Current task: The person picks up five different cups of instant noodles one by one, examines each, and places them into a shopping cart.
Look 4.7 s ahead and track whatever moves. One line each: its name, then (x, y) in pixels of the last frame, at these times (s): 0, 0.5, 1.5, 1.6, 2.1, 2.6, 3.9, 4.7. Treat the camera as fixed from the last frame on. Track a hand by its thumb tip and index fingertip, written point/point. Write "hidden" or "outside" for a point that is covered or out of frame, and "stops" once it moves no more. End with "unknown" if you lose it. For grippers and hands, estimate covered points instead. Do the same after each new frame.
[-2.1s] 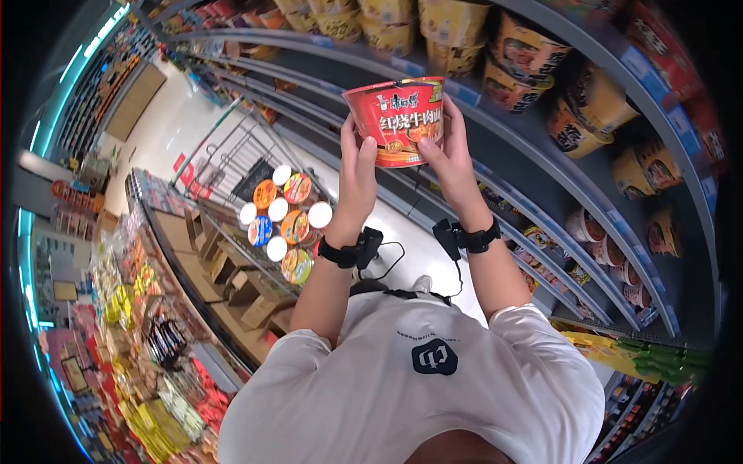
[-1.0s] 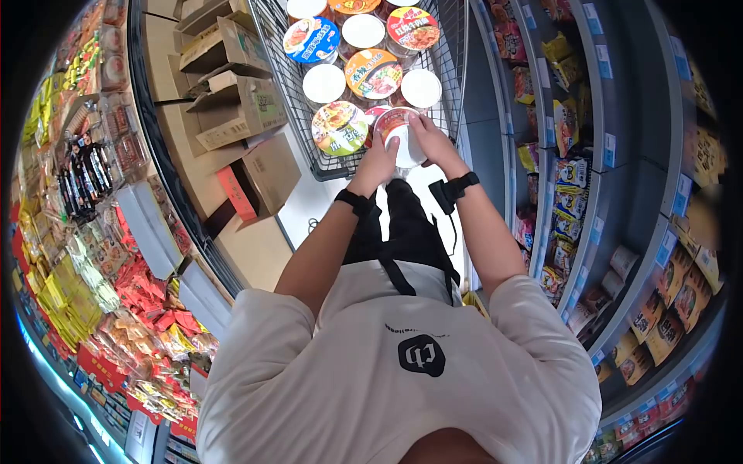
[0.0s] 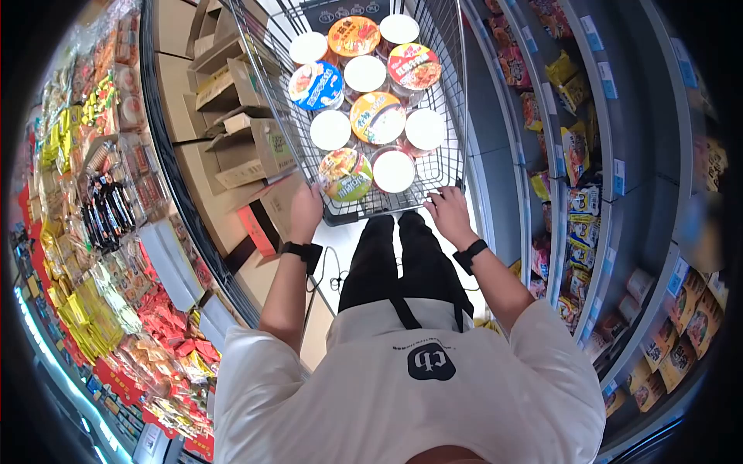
wire shopping cart: (360, 102) (373, 96) (409, 91) (369, 99) stops
left hand: (316, 183)/(312, 190) (331, 186)/(324, 189) (288, 161)/(288, 158) (268, 164)/(265, 149) unknown
right hand: (427, 203)/(432, 195) (442, 200)/(439, 194) (512, 309)/(514, 303) (527, 331)/(530, 326) unknown

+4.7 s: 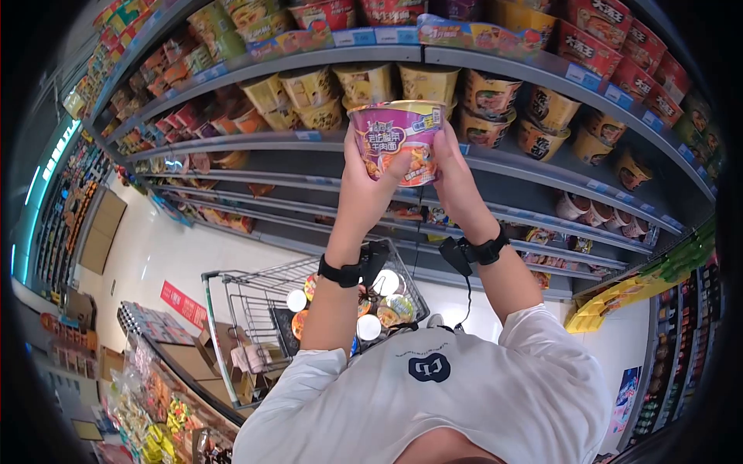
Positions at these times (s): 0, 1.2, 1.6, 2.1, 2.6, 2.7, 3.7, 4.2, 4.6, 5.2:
purple instant noodle cup: (397, 143) (267, 265) (276, 327) (297, 345) (299, 351) stops
wire shopping cart: (304, 313) (304, 313) (304, 313) (304, 313) (304, 313) (304, 313) (310, 322) (317, 322) (320, 309) (324, 316)
left hand: (405, 151)/(368, 120) (255, 278)/(261, 264) (267, 336)/(282, 329) (297, 355)/(300, 351) (304, 358)/(301, 358) (308, 357)/(304, 360) outside unknown
right hand: (435, 131)/(428, 113) (280, 263)/(283, 236) (269, 319)/(278, 316) (291, 343)/(301, 334) (318, 348)/(296, 334) (317, 350)/(297, 336) (383, 341)/(374, 342) (385, 326)/(383, 328) (393, 273)/(386, 271) (549, 118)/(536, 105)

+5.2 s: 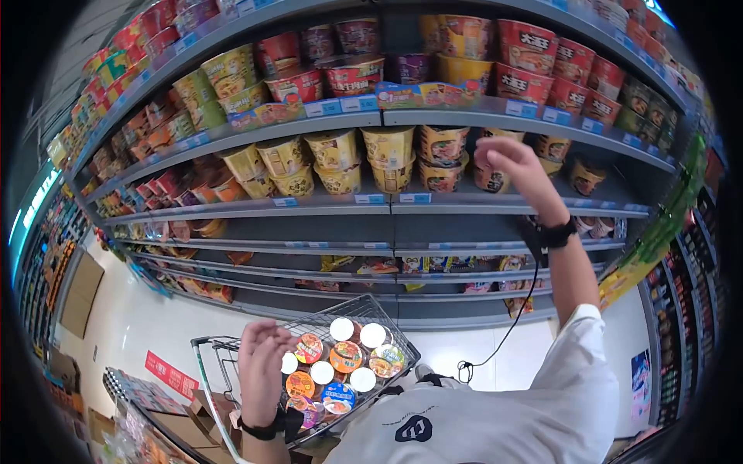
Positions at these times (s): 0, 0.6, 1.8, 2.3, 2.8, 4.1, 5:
left hand: (269, 338)/(272, 322) (264, 311)/(263, 301) (368, 220)/(367, 214) (311, 355)/(326, 329) unknown
right hand: (491, 154)/(479, 146) (441, 99)/(422, 94) (396, 330)/(403, 328) (529, 231)/(522, 226) (623, 68)/(607, 55) (410, 47)/(401, 41) (411, 52)/(401, 49)

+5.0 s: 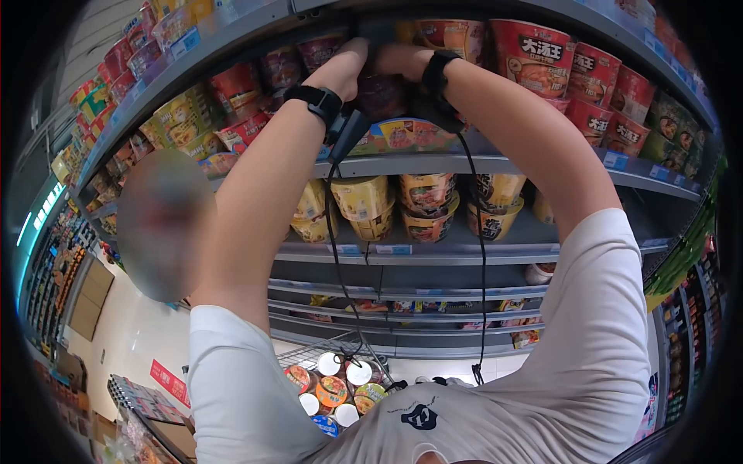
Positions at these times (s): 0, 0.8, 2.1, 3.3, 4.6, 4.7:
purple instant noodle cup: hidden (366, 48) (318, 381) (337, 408) (256, 418) (255, 413)
left hand: (366, 42)/(370, 53) (327, 36)/(330, 29) (331, 368)/(300, 335) (316, 419)/(321, 397) (279, 423)/(260, 422) (273, 416)/(259, 417)
right hand: (384, 72)/(373, 69) (356, 41)/(392, 6) (341, 364)/(356, 316) (355, 389)/(333, 374) (284, 421)/(265, 395) (280, 416)/(263, 391)

